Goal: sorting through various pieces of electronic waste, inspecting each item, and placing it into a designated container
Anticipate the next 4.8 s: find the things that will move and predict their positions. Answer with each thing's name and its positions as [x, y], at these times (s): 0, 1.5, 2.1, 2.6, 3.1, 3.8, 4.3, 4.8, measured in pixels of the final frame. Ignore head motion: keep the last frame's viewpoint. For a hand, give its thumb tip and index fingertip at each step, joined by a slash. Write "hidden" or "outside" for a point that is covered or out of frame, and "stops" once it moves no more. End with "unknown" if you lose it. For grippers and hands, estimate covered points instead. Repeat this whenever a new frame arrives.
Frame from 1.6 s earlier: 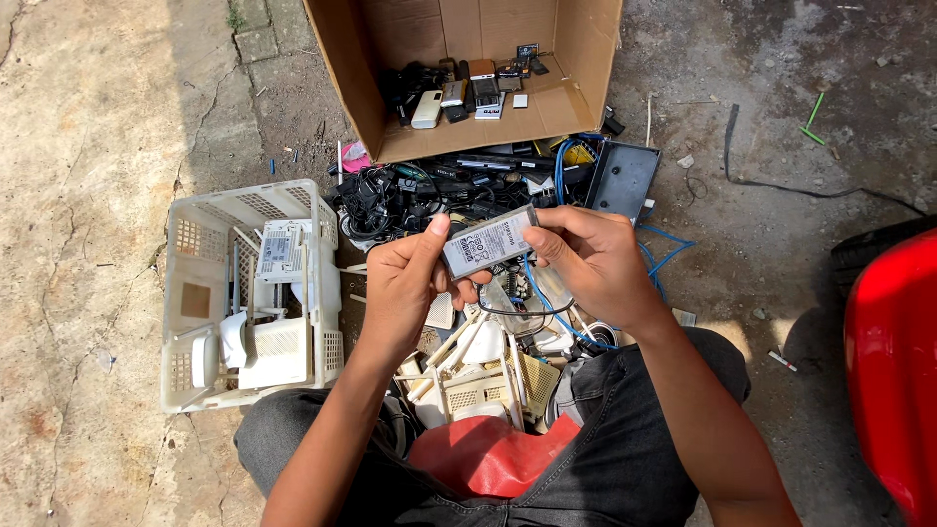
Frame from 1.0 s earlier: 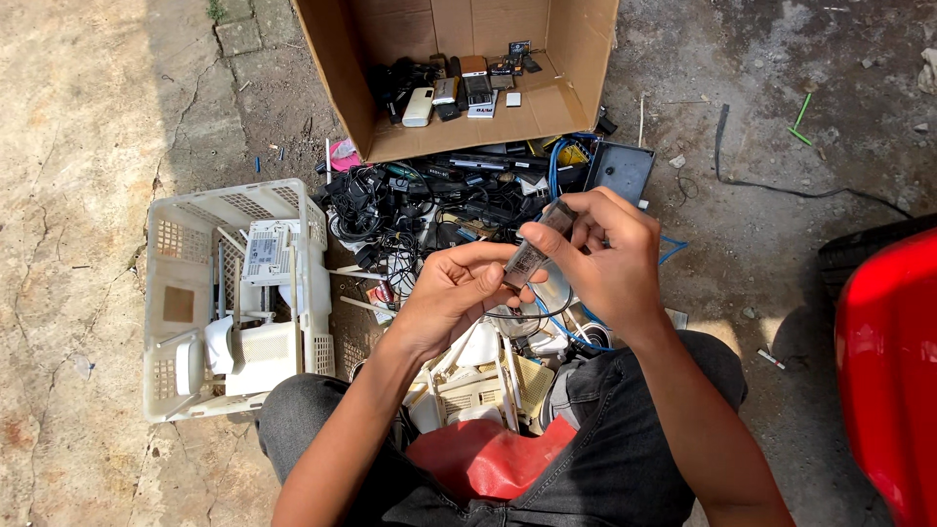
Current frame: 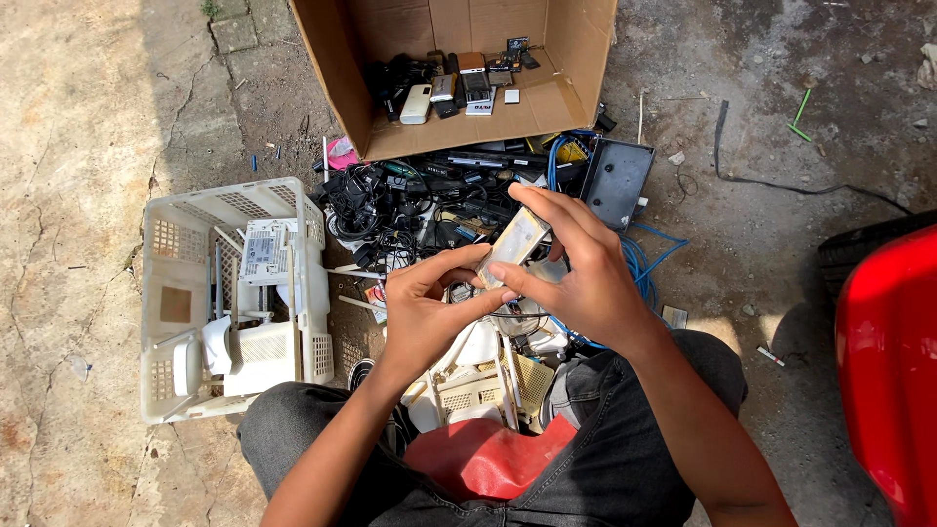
flat silver phone battery: [512, 247] [503, 252] [497, 231] [454, 239] [437, 238] [453, 243] [446, 231] [458, 191]
left hand: [514, 297]/[485, 246] [509, 303]/[502, 249] [488, 275]/[463, 214] [415, 229]/[422, 204] [436, 236]/[413, 197] [449, 256]/[454, 267] [426, 246]/[437, 234] [436, 251]/[439, 241]
right hand: [495, 266]/[511, 189] [523, 262]/[507, 189] [534, 235]/[518, 186] [494, 264]/[483, 214] [452, 288]/[455, 250] [465, 246]/[456, 237] [454, 247]/[450, 221] [465, 202]/[469, 195]

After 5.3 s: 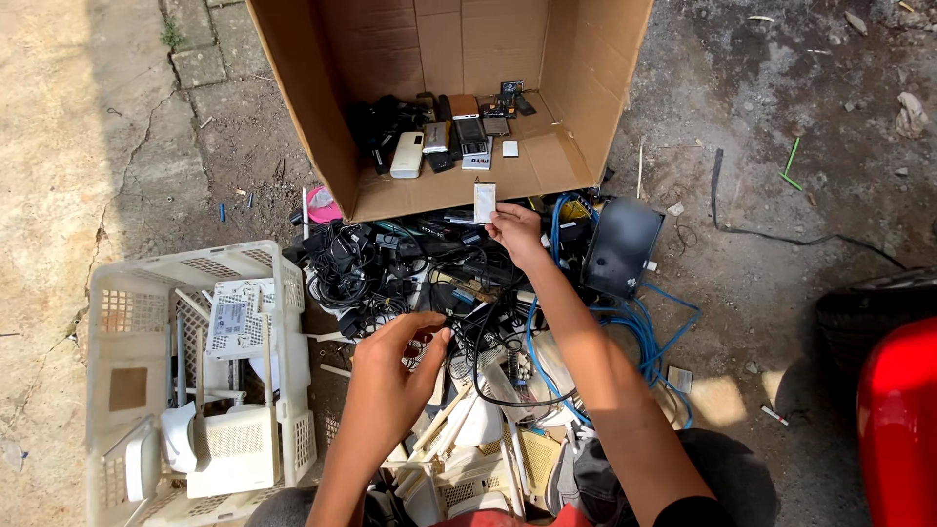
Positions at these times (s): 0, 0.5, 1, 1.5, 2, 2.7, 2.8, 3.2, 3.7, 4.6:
flat silver phone battery: [485, 202] [494, 151] [493, 141] [491, 136] [486, 128] [488, 139] stops
left hand: [444, 334]/[445, 327] [435, 298]/[441, 298] [434, 294]/[438, 293] [435, 292]/[438, 294] [440, 275]/[442, 272] [445, 280]/[443, 260] [447, 298]/[441, 275] [448, 370]/[442, 363] [418, 430]/[412, 418] [436, 470]/[441, 446]
right hand: [490, 215]/[490, 207] [495, 166]/[499, 159] [492, 169]/[494, 163] [484, 146]/[496, 144] [494, 143]/[500, 134] [448, 226]/[441, 221] [439, 262]/[429, 255] [493, 362]/[483, 345] [497, 493]/[484, 458] [489, 469]/[475, 441]

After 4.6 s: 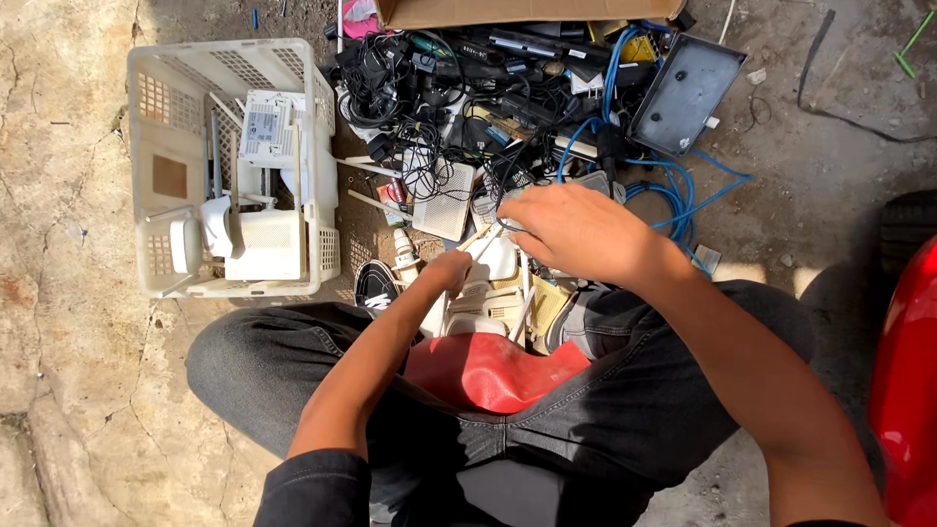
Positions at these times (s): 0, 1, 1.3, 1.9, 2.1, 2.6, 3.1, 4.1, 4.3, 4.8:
white router with two antennas: [476, 326] [476, 326] [472, 283] [452, 223] [482, 210] [532, 203] [575, 200] [577, 135] [562, 138] [538, 131]
left hand: [454, 299]/[461, 281] [455, 273]/[451, 265] [457, 238]/[457, 248] [438, 129]/[422, 149] [456, 131]/[456, 134] [475, 188]/[473, 101] [466, 180]/[453, 122] [500, 181]/[474, 157] [483, 181]/[447, 148] [415, 117]/[404, 99]
right hand: [515, 235]/[504, 216] [501, 252]/[507, 244] [480, 281]/[479, 250] [473, 279]/[454, 185] [482, 268]/[472, 151] [530, 218]/[551, 62] [624, 204]/[789, 7] [555, 187]/[740, 7] [658, 111]/[676, 46] [624, 138]/[648, 95]

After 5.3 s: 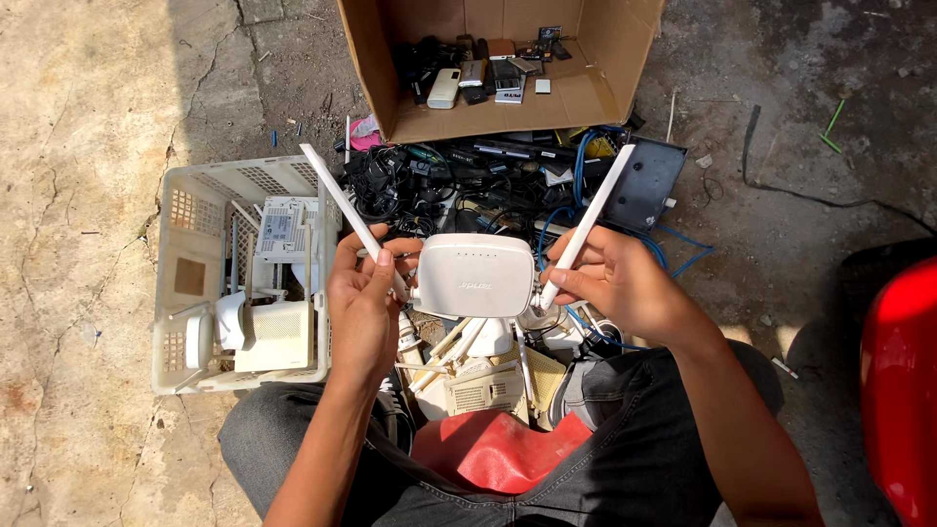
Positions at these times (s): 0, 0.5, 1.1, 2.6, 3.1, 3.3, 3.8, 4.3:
white router with two antennas: [474, 275] [505, 227] [482, 176] [486, 212] [520, 262] [526, 275] [499, 260] [521, 256]
left hand: [385, 248]/[382, 230] [398, 254]/[384, 252] [371, 214]/[355, 213] [374, 225]/[371, 214] [448, 279]/[438, 221] [462, 290]/[454, 226] [475, 275]/[434, 212] [467, 266]/[457, 244]
right hand: [552, 277]/[548, 257] [638, 198]/[637, 184] [615, 181]/[613, 173] [600, 221]/[596, 173] [590, 223]/[576, 181] [585, 230]/[570, 190] [566, 234]/[567, 199] [582, 217]/[578, 183]

